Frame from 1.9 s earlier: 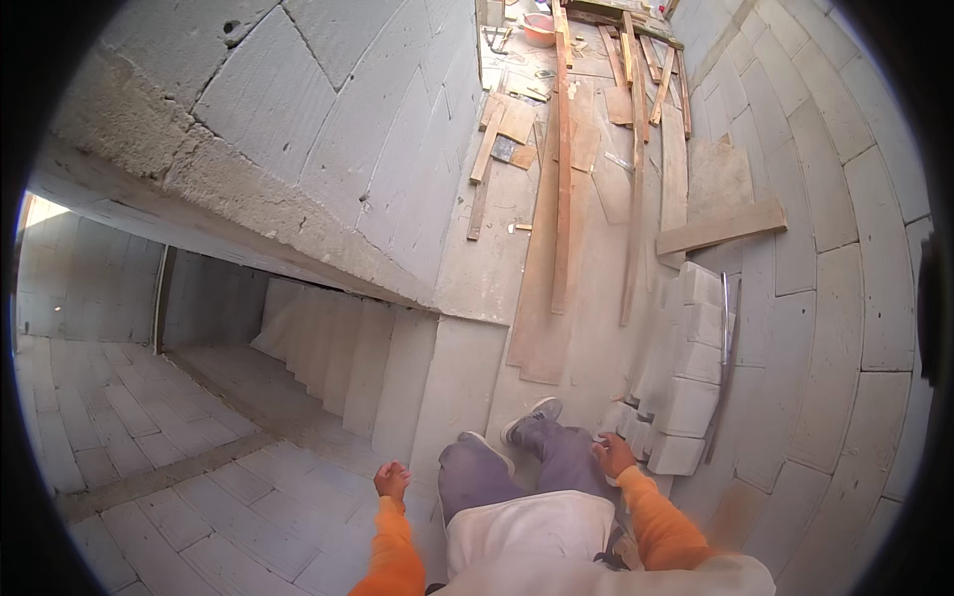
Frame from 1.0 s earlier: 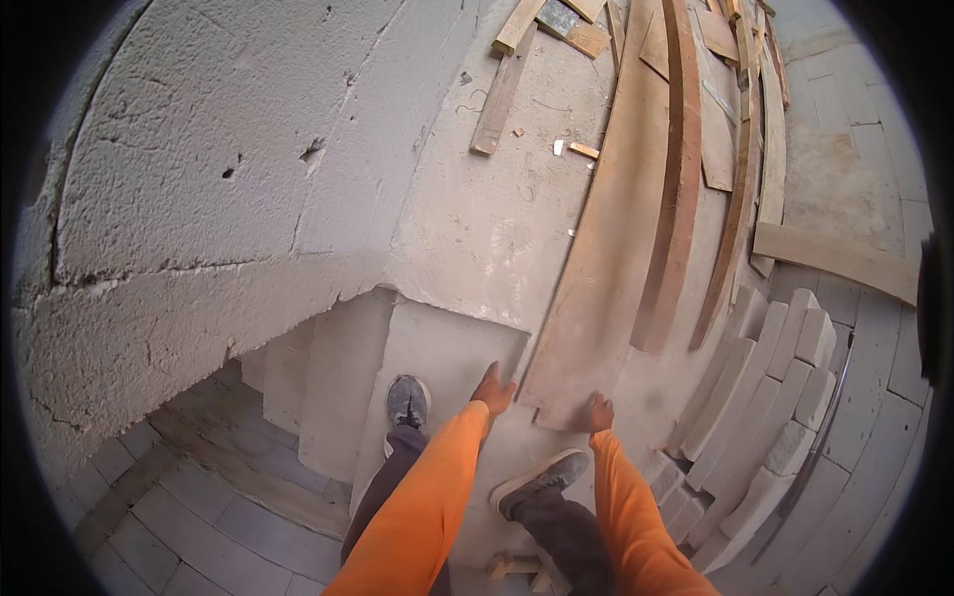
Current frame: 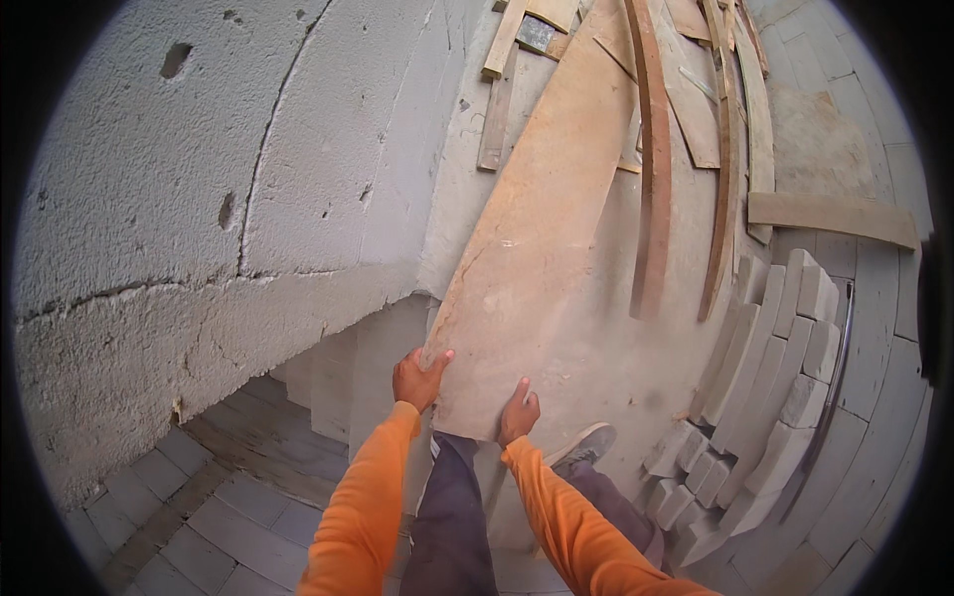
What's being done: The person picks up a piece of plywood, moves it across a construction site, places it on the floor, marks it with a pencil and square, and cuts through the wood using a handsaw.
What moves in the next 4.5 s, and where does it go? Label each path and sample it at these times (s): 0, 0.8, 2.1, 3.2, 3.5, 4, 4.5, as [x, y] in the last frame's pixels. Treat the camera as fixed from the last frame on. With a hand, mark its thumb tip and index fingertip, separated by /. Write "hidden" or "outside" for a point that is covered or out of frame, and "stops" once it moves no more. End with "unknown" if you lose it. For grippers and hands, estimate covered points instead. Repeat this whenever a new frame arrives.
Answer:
long plywood board with a broken end: [534, 238] [496, 308] hidden hidden hidden hidden hidden
small rectangular plywood offcut: [616, 40] [617, 63] [643, 115] stops
left hand: [452, 354]/[431, 354] [328, 540]/[321, 534] outside outside [687, 496]/[668, 434] outside unknown
right hand: [523, 379]/[519, 390] [526, 410]/[512, 404] [550, 387]/[554, 399] outside/[586, 577] outside outside [851, 158]/[724, 165]

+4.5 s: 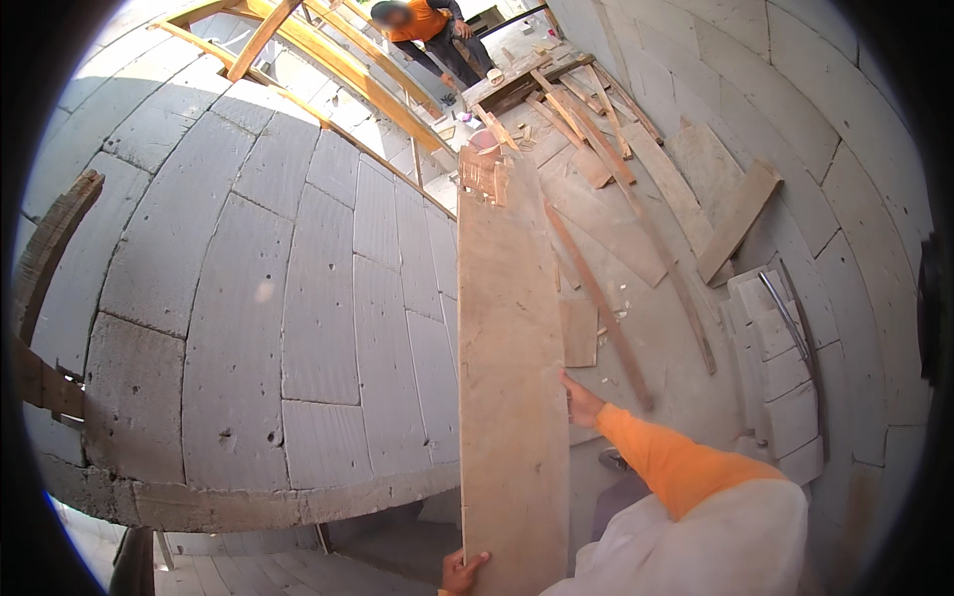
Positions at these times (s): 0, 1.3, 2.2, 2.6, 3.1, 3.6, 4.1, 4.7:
long plywood board with a broken end: [513, 387] [518, 346] [543, 356] [601, 360] [626, 382] [634, 380] [628, 382] [573, 344]
left hand: [489, 553]/[488, 546] [480, 470]/[476, 481] [522, 501]/[517, 505] [580, 485]/[574, 492] [630, 475]/[616, 472] [641, 485]/[626, 468] [635, 490]/[623, 464] [611, 458]/[552, 438]
right hand: [559, 373]/[549, 391] [577, 435]/[569, 441] [639, 396]/[647, 367] [692, 268]/[679, 238] [613, 192]/[629, 188] [675, 206]/[666, 198] [678, 211]/[664, 195] [568, 216]/[573, 231]

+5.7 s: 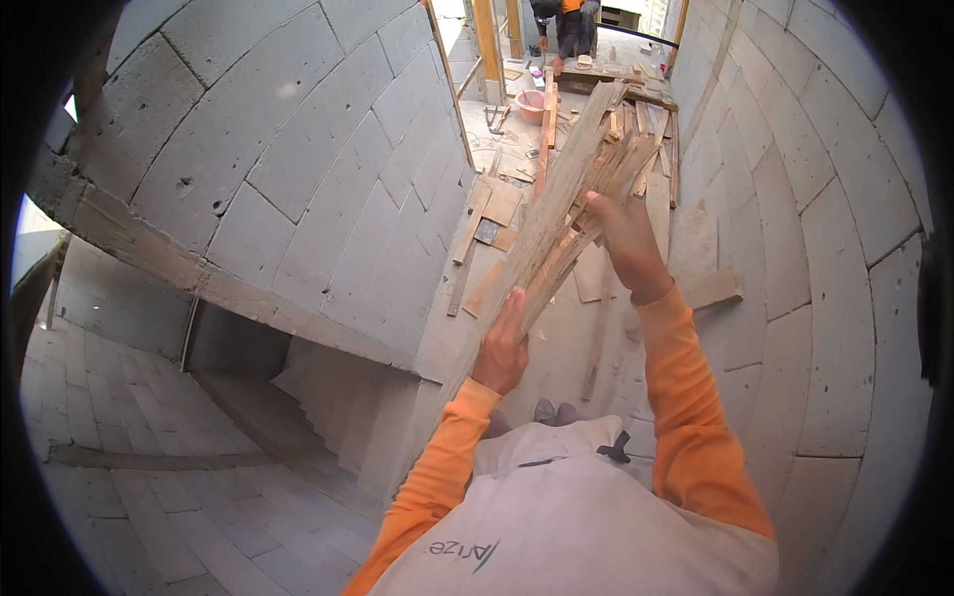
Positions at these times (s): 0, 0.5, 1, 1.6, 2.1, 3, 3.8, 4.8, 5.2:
long plywood board with a broken end: [525, 268] [540, 248] [531, 275] [528, 260] [497, 282] [434, 294] [425, 286] [414, 281] [484, 337]
splintered plywood fragment: hidden hidden hidden [629, 186] [606, 188] [570, 149] hidden hidden hidden
left hand: [517, 333]/[519, 289] [509, 332]/[512, 285] [528, 340]/[528, 297] [523, 335]/[522, 291] [483, 307]/[483, 291] [414, 293]/[414, 291] [401, 295]/[399, 288] [378, 308]/[375, 300] [488, 295]/[484, 277]
right hand: [591, 196]/[579, 196] [586, 193]/[576, 196] [597, 190]/[590, 194] [625, 192]/[612, 175] [611, 191]/[599, 177] [575, 161]/[573, 169] [482, 220]/[484, 217] [521, 241]/[480, 243] [578, 253]/[551, 236]

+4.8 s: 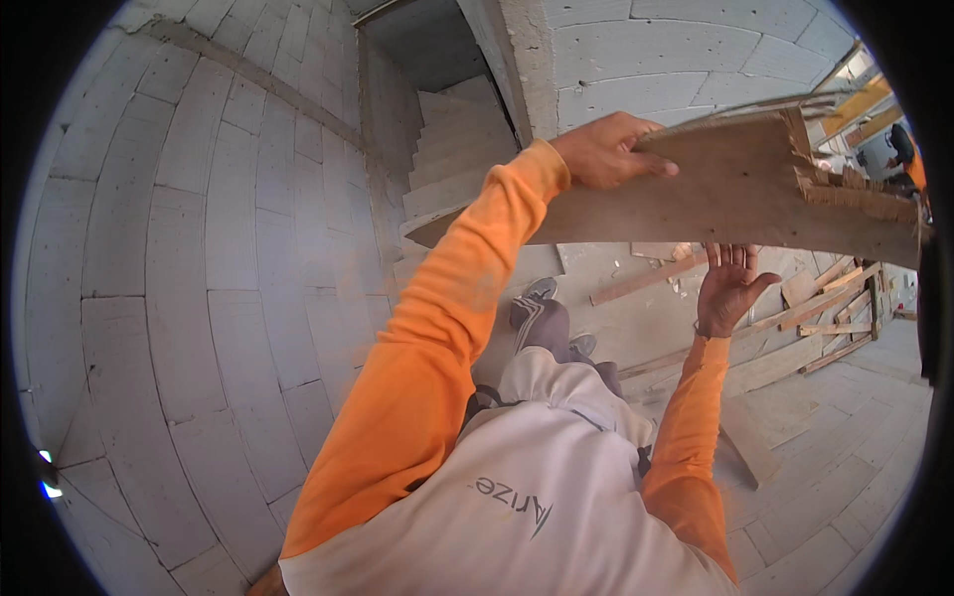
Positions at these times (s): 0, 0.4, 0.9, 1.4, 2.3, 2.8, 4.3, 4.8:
long plywood board with a broken end: [693, 186] [664, 282] [655, 289] [684, 246] [705, 249] [698, 220] [674, 198] [689, 215]
left hand: [669, 173]/[660, 158] [723, 276]/[729, 256] [718, 267]/[715, 197] [415, 301]/[414, 304] [580, 185]/[582, 169] [581, 167]/[567, 158] [524, 192]/[529, 179] [545, 197]/[551, 186]
right hand: [775, 277]/[745, 228] [785, 341]/[777, 296] [782, 359]/[778, 308] [785, 331]/[777, 296] [757, 338]/[721, 323] [740, 316]/[703, 310] [727, 308]/[720, 279] [724, 336]/[688, 302]

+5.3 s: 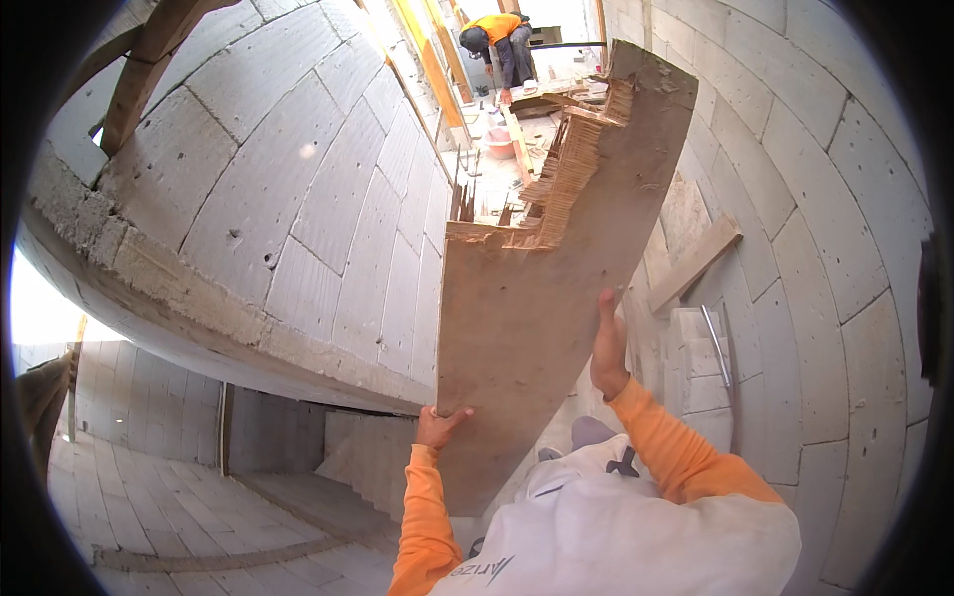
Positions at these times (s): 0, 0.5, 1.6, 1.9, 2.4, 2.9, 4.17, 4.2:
long plywood board with a broken end: [522, 305] [527, 309] [457, 313] [401, 312] [376, 314] [363, 291] [339, 238] [341, 233]
left hand: [472, 411]/[465, 405] [481, 417]/[474, 413] [448, 422]/[440, 423] [412, 422]/[404, 424] [396, 430]/[390, 432] [393, 416]/[385, 418] [355, 318]/[355, 332] [355, 312]/[355, 326]
right hand: [610, 291]/[597, 323] [615, 283]/[581, 293] [637, 409]/[636, 409] [657, 466]/[654, 469] [650, 464]/[647, 467] [681, 449]/[676, 450] [428, 311]/[440, 326] [429, 311]/[443, 327]

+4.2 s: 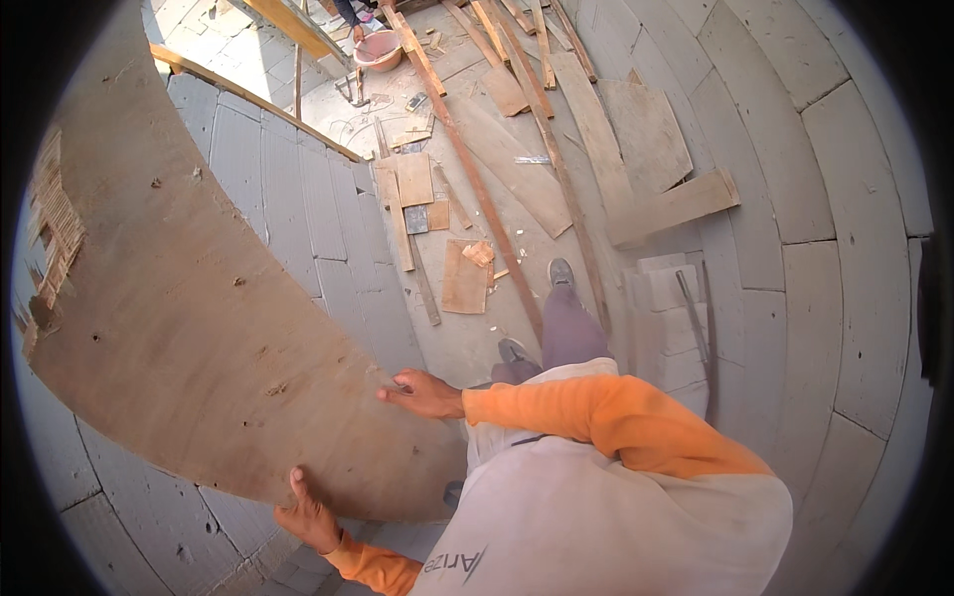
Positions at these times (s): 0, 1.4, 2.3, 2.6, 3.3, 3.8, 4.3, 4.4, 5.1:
long plywood board with a broken end: [206, 328] [270, 10] [257, 58] [288, 60] outside outside outside outside outside
left hand: [293, 466]/[299, 472] [293, 251]/[300, 261] [361, 273]/[370, 285] [351, 249]/[354, 264] [270, 17]/[276, 40] outside outside outside outside
right hand: [378, 396]/[397, 392] [437, 35]/[449, 74] [402, 86]/[413, 107] [394, 77]/[408, 101] [514, 35]/[518, 52] [581, 61]/[585, 71] [515, 9]/[519, 16] [511, 4]/[515, 11] outside

